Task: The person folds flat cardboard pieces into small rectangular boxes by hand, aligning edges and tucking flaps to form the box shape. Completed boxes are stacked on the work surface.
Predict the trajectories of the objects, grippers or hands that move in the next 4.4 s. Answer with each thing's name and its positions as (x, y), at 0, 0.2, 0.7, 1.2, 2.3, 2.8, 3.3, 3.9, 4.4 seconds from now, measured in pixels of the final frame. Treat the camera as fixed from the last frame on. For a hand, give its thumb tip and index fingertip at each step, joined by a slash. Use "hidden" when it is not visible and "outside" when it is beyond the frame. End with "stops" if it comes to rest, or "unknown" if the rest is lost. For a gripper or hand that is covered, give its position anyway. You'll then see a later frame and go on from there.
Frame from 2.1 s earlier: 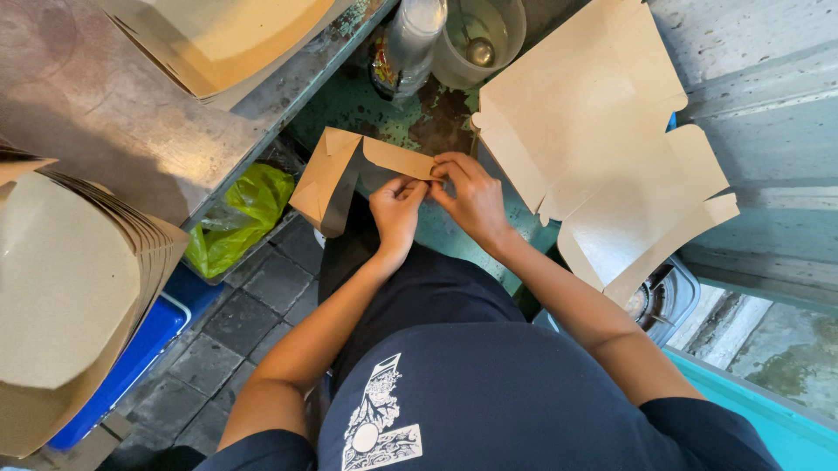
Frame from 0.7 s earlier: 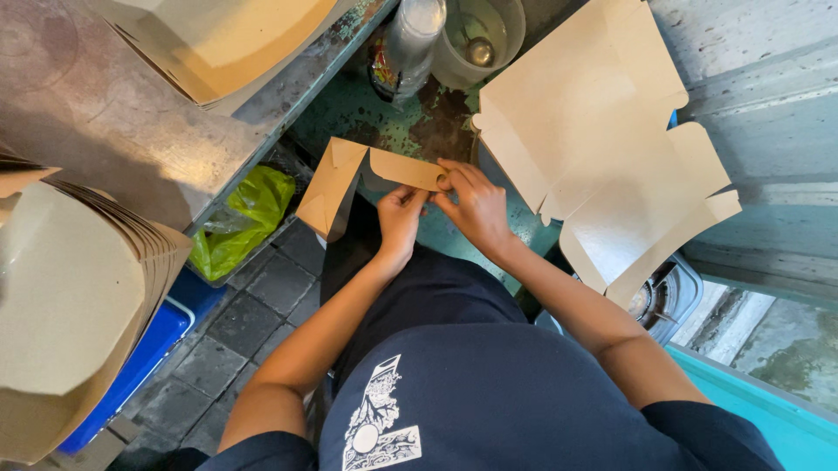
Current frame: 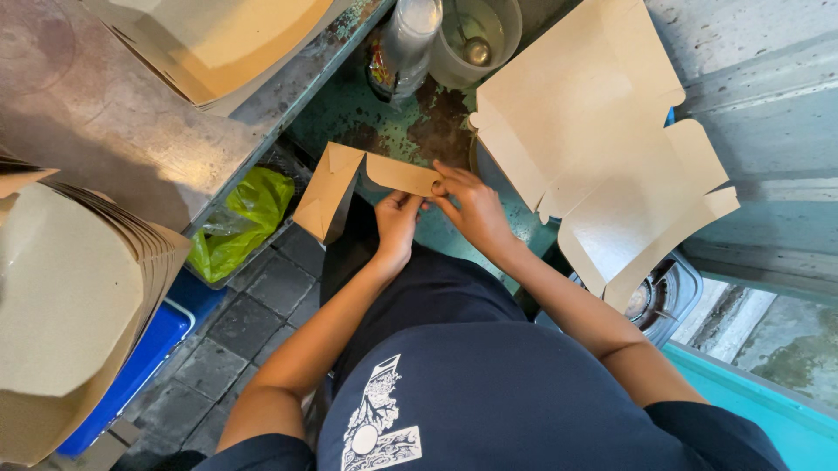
brown cardboard food box: (363, 181) (362, 178) (362, 169) (364, 170) (356, 157) (357, 174) (360, 172) (359, 164) (367, 185)
left hand: (424, 184)/(431, 180) (424, 186)/(430, 182) (422, 181)/(432, 174) (431, 187)/(435, 171) (426, 171)/(433, 159) (420, 181)/(427, 173) (429, 186)/(432, 178) (432, 191)/(436, 172) (442, 191)/(446, 180)
right hand: (436, 200)/(440, 192) (438, 204)/(437, 193) (435, 190)/(434, 177) (437, 189)/(437, 177) (434, 171)/(438, 163) (434, 187)/(433, 176) (439, 189)/(438, 179) (433, 186)/(435, 179) (454, 197)/(455, 189)

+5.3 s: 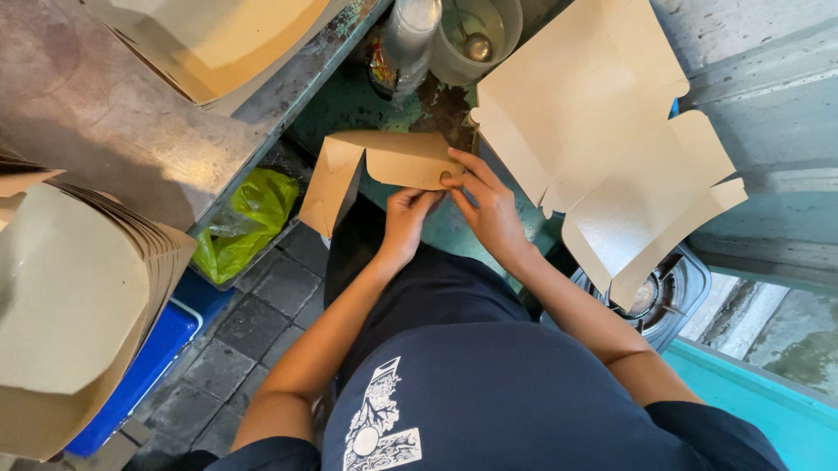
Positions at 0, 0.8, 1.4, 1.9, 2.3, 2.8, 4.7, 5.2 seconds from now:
brown cardboard food box: (373, 164) (355, 160) (350, 153) (356, 179) (355, 192) (409, 191) outside outside
left hand: (438, 187)/(446, 178) (418, 182)/(428, 171) (413, 194)/(423, 181) (417, 192)/(418, 185) (367, 172)/(375, 176) (317, 229)/(278, 147) outside outside
right hand: (453, 192)/(449, 182) (430, 198)/(428, 178) (425, 202)/(428, 191) (417, 231)/(442, 185) (439, 213)/(478, 166) (517, 135)/(531, 118) unknown

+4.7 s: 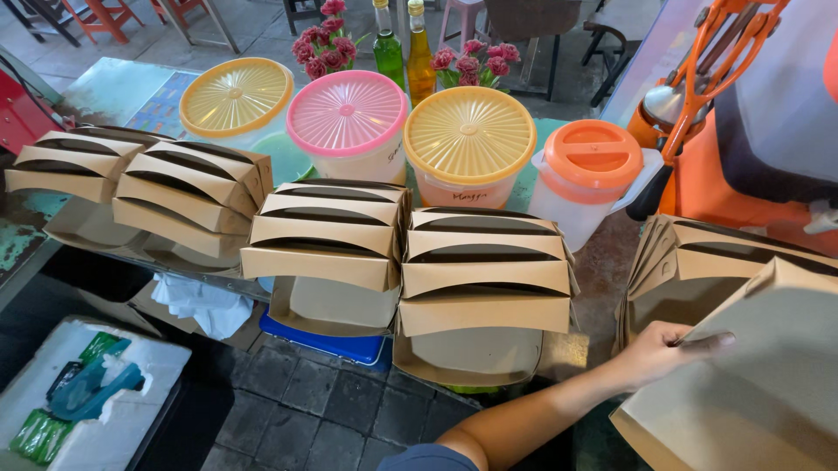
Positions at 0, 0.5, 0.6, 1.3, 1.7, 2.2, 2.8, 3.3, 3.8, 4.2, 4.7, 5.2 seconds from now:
brown cardboard food box: (753, 379) (765, 383) (770, 386) outside (787, 319) (738, 314) (744, 313) (727, 316) (709, 328) (709, 334) (697, 331) (717, 335)
left hand: (732, 340)/(734, 349) (724, 355)/(720, 341) (732, 369)/(725, 344) (744, 382)/(745, 343) (616, 304)/(631, 303) (625, 323)/(622, 313) (624, 319)/(624, 306) (648, 350)/(662, 328) (686, 385)/(696, 342) (669, 387)/(687, 346) (670, 373)/(677, 353) outside

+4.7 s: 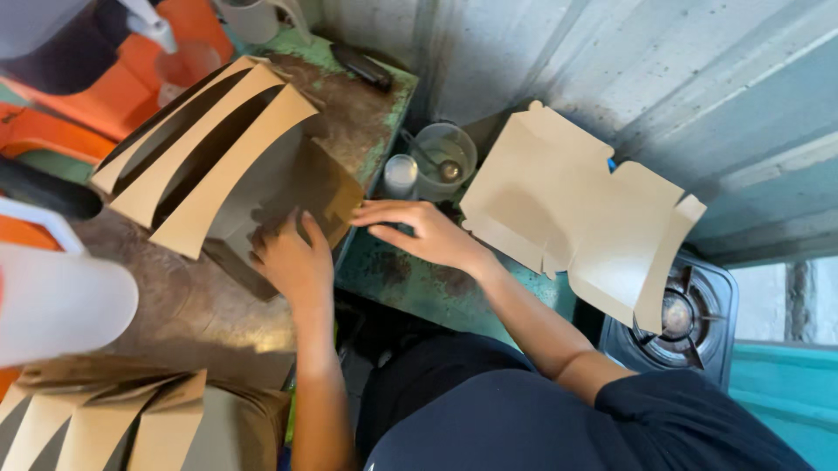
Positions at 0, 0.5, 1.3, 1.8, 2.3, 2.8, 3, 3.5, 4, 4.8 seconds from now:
brown cardboard food box: (579, 212) (586, 209) (607, 195) (585, 200) (507, 248) (525, 275) (511, 302) (451, 376) (412, 386) (427, 351)
left hand: (313, 222)/(297, 208) (483, 201)/(470, 171) (461, 208)/(447, 184) (393, 182)/(396, 173) (363, 215)/(340, 187) (450, 287)/(413, 264) (391, 270)/(392, 253) (390, 298)/(396, 279) (369, 298)/(400, 288) (422, 289)/(416, 275)
right hand: (376, 233)/(359, 222) (633, 259)/(664, 256) (677, 240)/(700, 238) (672, 250)/(689, 218) (574, 296)/(571, 283) (607, 275)/(616, 252) (603, 266)/(609, 249) (491, 299)/(506, 265) (449, 289)/(440, 284) (445, 296)/(423, 298)

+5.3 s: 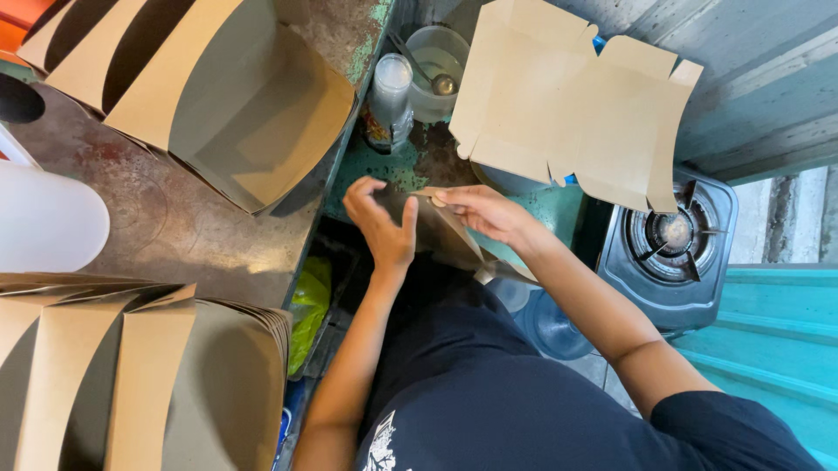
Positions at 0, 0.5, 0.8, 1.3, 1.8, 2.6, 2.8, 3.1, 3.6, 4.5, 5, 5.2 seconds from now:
brown cardboard food box: (445, 233) (437, 227) (435, 228) (435, 229) (438, 234) (447, 244) (449, 253) (449, 260) (441, 256) (438, 222) stops
left hand: (414, 199)/(380, 187) (410, 219)/(417, 218) (417, 225)/(423, 228) (414, 226)/(421, 227) (419, 223)/(419, 233) (421, 221)/(421, 232) (422, 225)/(423, 234) (416, 217)/(405, 230) (403, 211)/(396, 201) (432, 219)/(431, 208) (446, 226)/(440, 213) (447, 226)/(442, 213)
right hand: (444, 193)/(427, 197) (433, 205)/(434, 207) (434, 201)/(439, 198) (432, 206)/(438, 205) (435, 209)/(444, 216) (440, 216)/(442, 218) (438, 223)/(448, 226) (434, 228)/(445, 220) (458, 276)/(457, 268) (462, 211)/(466, 204) (460, 204)/(467, 199) (458, 211)/(464, 203)

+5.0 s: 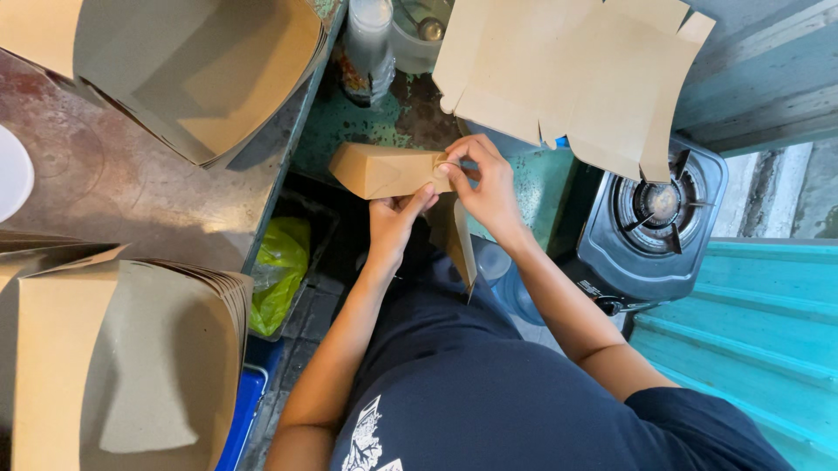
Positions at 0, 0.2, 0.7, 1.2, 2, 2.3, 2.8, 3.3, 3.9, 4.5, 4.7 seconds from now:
brown cardboard food box: (416, 190) (418, 187) (405, 188) (398, 181) (411, 182) (382, 179) (396, 189) (382, 167) (389, 165) stops
left hand: (427, 189)/(422, 174) (428, 189)/(424, 175) (433, 194)/(425, 175) (436, 194)/(432, 181) (350, 153)/(361, 138) (377, 162)/(383, 167) (395, 183)/(396, 186) (418, 208)/(415, 191) (418, 214)/(425, 206) (433, 216)/(436, 209) (438, 223)/(438, 223)
right hand: (443, 165)/(451, 160) (441, 173)/(447, 165) (449, 173)/(447, 163) (440, 185)/(440, 166) (449, 217)/(460, 194) (437, 240)/(425, 214) (419, 175)/(422, 153) (429, 182)/(424, 165) (433, 223)/(441, 210) (451, 224)/(454, 223) (457, 233)/(457, 233)

